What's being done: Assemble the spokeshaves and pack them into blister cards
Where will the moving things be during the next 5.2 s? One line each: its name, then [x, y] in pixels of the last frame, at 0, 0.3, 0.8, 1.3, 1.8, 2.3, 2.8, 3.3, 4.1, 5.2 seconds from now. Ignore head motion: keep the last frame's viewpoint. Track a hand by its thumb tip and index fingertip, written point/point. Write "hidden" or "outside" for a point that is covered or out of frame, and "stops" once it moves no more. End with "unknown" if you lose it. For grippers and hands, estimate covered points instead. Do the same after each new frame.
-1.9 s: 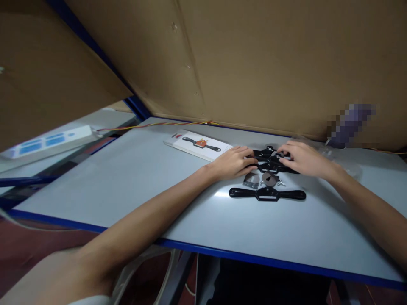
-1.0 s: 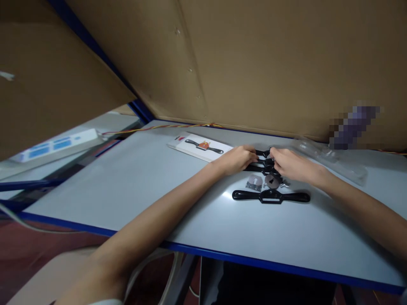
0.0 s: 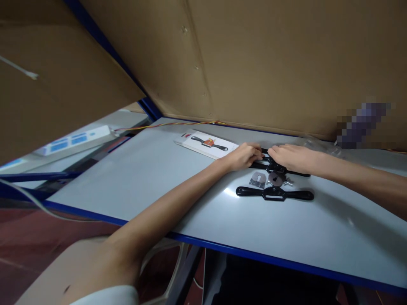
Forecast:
left hand: [257, 156]/[260, 163] [258, 156]/[262, 162] [258, 156]/[262, 162] [259, 157]/[262, 162] [258, 156]/[261, 162] [259, 156]/[260, 162] [259, 157]/[260, 162] [258, 157]/[261, 161] [259, 157]/[260, 162] [264, 158]/[268, 156]
right hand: [280, 158]/[276, 162] [278, 150]/[273, 151] [280, 163]/[280, 168] [280, 157]/[278, 163] [279, 157]/[276, 159] [277, 159]/[275, 161] [283, 157]/[276, 163] [279, 157]/[275, 159] [278, 158]/[282, 155] [277, 151]/[275, 151]

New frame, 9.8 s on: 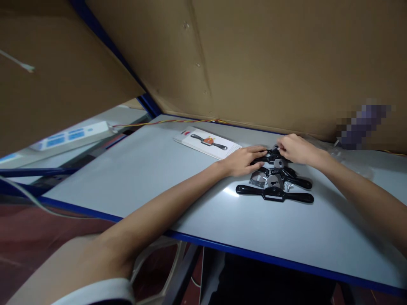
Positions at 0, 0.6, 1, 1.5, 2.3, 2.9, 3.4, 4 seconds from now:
left hand: [263, 163]/[268, 153] [263, 163]/[269, 153] [263, 163]/[268, 154] [252, 152]/[253, 154] [251, 160]/[237, 161] [261, 172]/[264, 173] [260, 169]/[256, 172] [256, 181]/[260, 179]
right hand: [283, 148]/[280, 150] [281, 147]/[274, 148] [280, 146]/[272, 139] [293, 133]/[295, 137] [297, 190]/[288, 186] [292, 191]/[282, 192] [284, 174]/[284, 176] [277, 186]/[274, 186]

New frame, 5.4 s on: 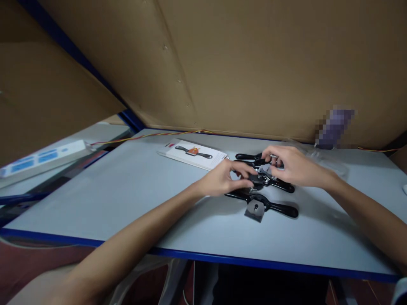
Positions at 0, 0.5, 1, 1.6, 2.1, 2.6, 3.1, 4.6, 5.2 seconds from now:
black spokeshave: [259, 201] [259, 201] [259, 201] [259, 201] [259, 201] [259, 201] [258, 194] [255, 192] [255, 191]
slotted steel blade: [255, 210] [251, 220] [253, 209] [265, 230] [261, 218] [260, 188] [256, 186] [253, 185] [252, 184]
left hand: [254, 183]/[256, 175] [254, 178]/[257, 174] [249, 170]/[255, 168] [247, 164]/[251, 165] [247, 165]/[251, 165] [250, 168]/[255, 165] [262, 187]/[265, 184] [256, 198]/[255, 186] [256, 197]/[253, 188]
right hand: [269, 168]/[262, 163] [257, 223]/[260, 211] [254, 220]/[254, 206] [266, 226]/[272, 218] [263, 226]/[273, 221] [261, 188]/[267, 190] [279, 159]/[281, 163] [262, 190]/[262, 197] [265, 187]/[260, 193]

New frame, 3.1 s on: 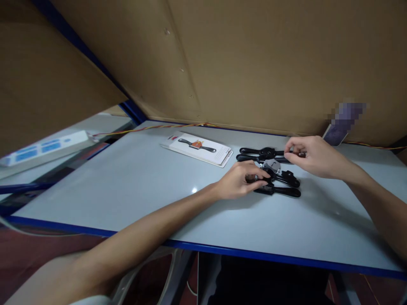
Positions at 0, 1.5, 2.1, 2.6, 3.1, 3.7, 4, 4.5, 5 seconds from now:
left hand: [267, 183]/[270, 179] [260, 193]/[259, 181] [260, 192]/[257, 183] [262, 192]/[260, 181] stops
right hand: [285, 154]/[287, 158] [266, 186]/[266, 192] [269, 182]/[264, 189] [270, 183]/[262, 188] [266, 180]/[267, 185] [264, 188]/[264, 182] [262, 185]/[266, 185] [267, 187]/[269, 189] [265, 181]/[267, 184]

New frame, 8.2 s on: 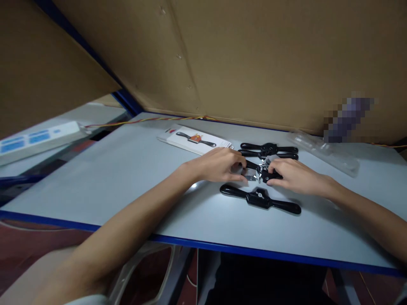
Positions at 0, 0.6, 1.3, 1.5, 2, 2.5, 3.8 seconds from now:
slotted steel blade: [251, 175] [249, 173] [249, 177] [248, 180] [268, 167] [270, 165] [267, 166]
small silver screw: [258, 178] [258, 178] [277, 162] [285, 158] [289, 158] [281, 158] [272, 159]
left hand: [247, 180]/[241, 172] [243, 172]/[240, 176] [246, 183]/[244, 173] [243, 186]/[240, 173] [264, 168]/[266, 164] [263, 166]/[267, 155] [267, 169]/[266, 163]
right hand: [269, 182]/[271, 179] [272, 178]/[268, 179] [277, 164]/[282, 171] [285, 158]/[296, 165] [288, 156]/[298, 162] [281, 156]/[289, 165] [273, 155]/[275, 159]

